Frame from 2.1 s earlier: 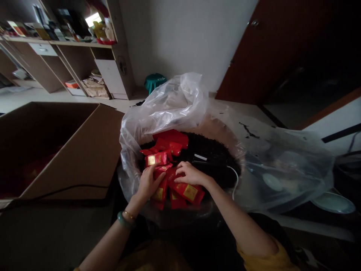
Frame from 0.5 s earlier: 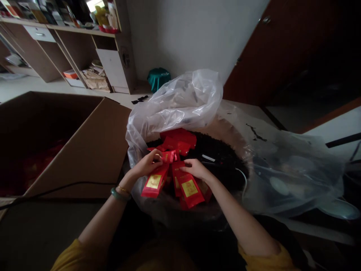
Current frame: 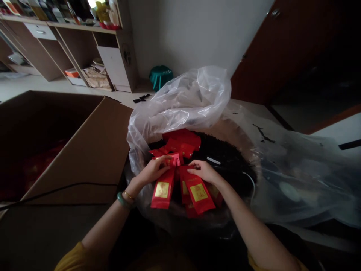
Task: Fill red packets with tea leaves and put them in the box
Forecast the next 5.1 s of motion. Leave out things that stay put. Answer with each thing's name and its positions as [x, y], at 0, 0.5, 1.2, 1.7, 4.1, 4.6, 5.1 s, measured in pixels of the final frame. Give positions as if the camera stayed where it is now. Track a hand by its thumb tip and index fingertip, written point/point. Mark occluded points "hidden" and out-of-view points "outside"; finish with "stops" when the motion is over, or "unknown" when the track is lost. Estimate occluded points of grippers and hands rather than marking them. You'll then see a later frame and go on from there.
bunch of red tea packets with gold labels: [162, 189] [160, 192] [138, 200] [149, 199] hidden hidden hidden
bunch of red tea packets with gold labels: [198, 192] [202, 192] [189, 185] [209, 199] hidden hidden hidden
filled red packet with gold label: hidden hidden hidden hidden hidden [174, 213] [189, 190]
filled red packet with gold label: hidden hidden hidden hidden hidden [148, 172] [166, 165]
left hand: [169, 167]/[172, 159] [168, 169]/[168, 169] [156, 171]/[154, 173] [164, 174]/[161, 179] unknown
right hand: [186, 171]/[187, 168] [188, 171]/[190, 171] [181, 166]/[183, 169] [198, 178]/[200, 182] unknown

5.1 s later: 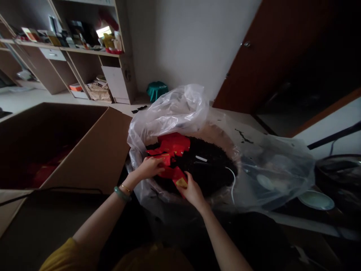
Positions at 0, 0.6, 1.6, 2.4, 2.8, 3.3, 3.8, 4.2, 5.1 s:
filled red packet with gold label: [180, 181] [195, 156] [150, 149] [152, 147] stops
filled red packet with gold label: [161, 160] [180, 167] hidden [155, 155] stops
red foil packet: hidden hidden hidden [170, 159] [177, 161] [182, 161] [180, 168] [182, 165] [183, 166]
left hand: [163, 169]/[163, 167] [180, 159]/[182, 154] [162, 166]/[165, 166] [167, 159]/[165, 156] [176, 166]/[175, 165] [179, 160]/[182, 158] [179, 162]/[182, 160] [178, 164]/[181, 160] [178, 162]/[178, 160]
right hand: [177, 186]/[182, 173] [189, 162]/[189, 159] [153, 155]/[155, 146] [177, 163]/[174, 161] [183, 163]/[187, 150] [189, 158]/[183, 155] [189, 161]/[187, 152] [185, 163]/[187, 171] [190, 168]/[187, 166]

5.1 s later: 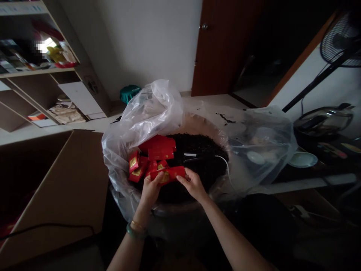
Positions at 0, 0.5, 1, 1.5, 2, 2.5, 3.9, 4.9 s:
red foil packet: [170, 174] [171, 173] [172, 169] [171, 171] [167, 172] [162, 170] [165, 166] [165, 167]
right hand: [177, 175]/[174, 173] [172, 176]/[169, 172] [177, 164]/[168, 166] [169, 163]/[161, 168] [167, 161]/[159, 177] [180, 180]/[179, 172] [175, 164]/[167, 159] [169, 161]/[162, 154]

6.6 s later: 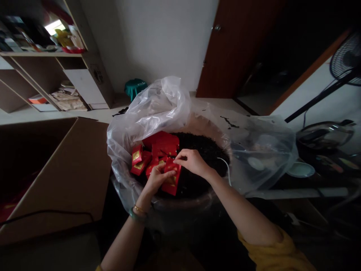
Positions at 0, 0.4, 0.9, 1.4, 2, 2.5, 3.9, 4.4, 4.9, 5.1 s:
red foil packet: [171, 178] [170, 178] [171, 179] [175, 179] [170, 183] [167, 182] [166, 188] stops
black handheld heat sealer with white cord: hidden [200, 156] [200, 156] [200, 156] [200, 156] [200, 156] [178, 170] stops
left hand: [176, 171]/[175, 166] [170, 161]/[169, 165] [176, 166]/[170, 172] [183, 183]/[178, 176] [176, 171]/[173, 175] [178, 177]/[173, 173] stops
right hand: [174, 161]/[174, 162] [174, 165]/[175, 164] [175, 165]/[175, 166] [179, 163]/[179, 167] [176, 169]/[175, 170] [180, 164]/[176, 165] [171, 176]/[170, 165] stops

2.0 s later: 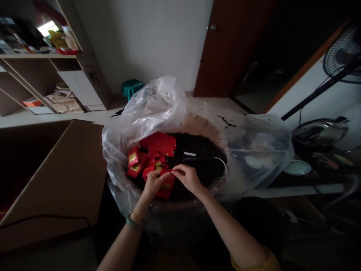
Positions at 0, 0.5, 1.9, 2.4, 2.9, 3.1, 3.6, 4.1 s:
black handheld heat sealer with white cord: [196, 157] [196, 157] [174, 172] [173, 172] [174, 173] [174, 173] [174, 173] [195, 156]
left hand: [172, 173]/[170, 177] [174, 179]/[170, 174] [171, 178]/[170, 177] [171, 177]/[170, 177] [172, 179]/[170, 176] [172, 178]/[170, 176] [170, 178]/[169, 176] [166, 172]/[166, 170]
right hand: [172, 171]/[171, 172] [176, 165]/[173, 166] [167, 178]/[167, 167] [168, 176]/[166, 168] [168, 177]/[166, 170] [168, 178]/[166, 169] [168, 177]/[166, 169] [190, 160]/[191, 152]

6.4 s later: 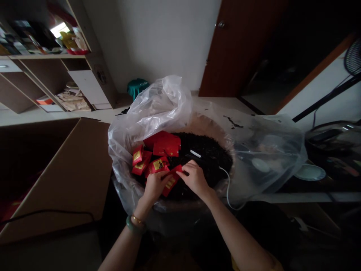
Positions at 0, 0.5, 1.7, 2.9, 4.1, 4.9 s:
red foil packet: [171, 181] [179, 174] [176, 171] [167, 167] [170, 165] [169, 164]
left hand: [171, 175]/[171, 173] [176, 179]/[176, 171] [174, 179]/[175, 164] [168, 172]/[163, 162] [173, 169]/[167, 159] [171, 168]/[165, 159]
right hand: [177, 170]/[181, 176] [180, 174]/[181, 173] [177, 165]/[171, 171] [179, 177]/[172, 167] [178, 155]/[170, 153] [183, 170]/[179, 162]

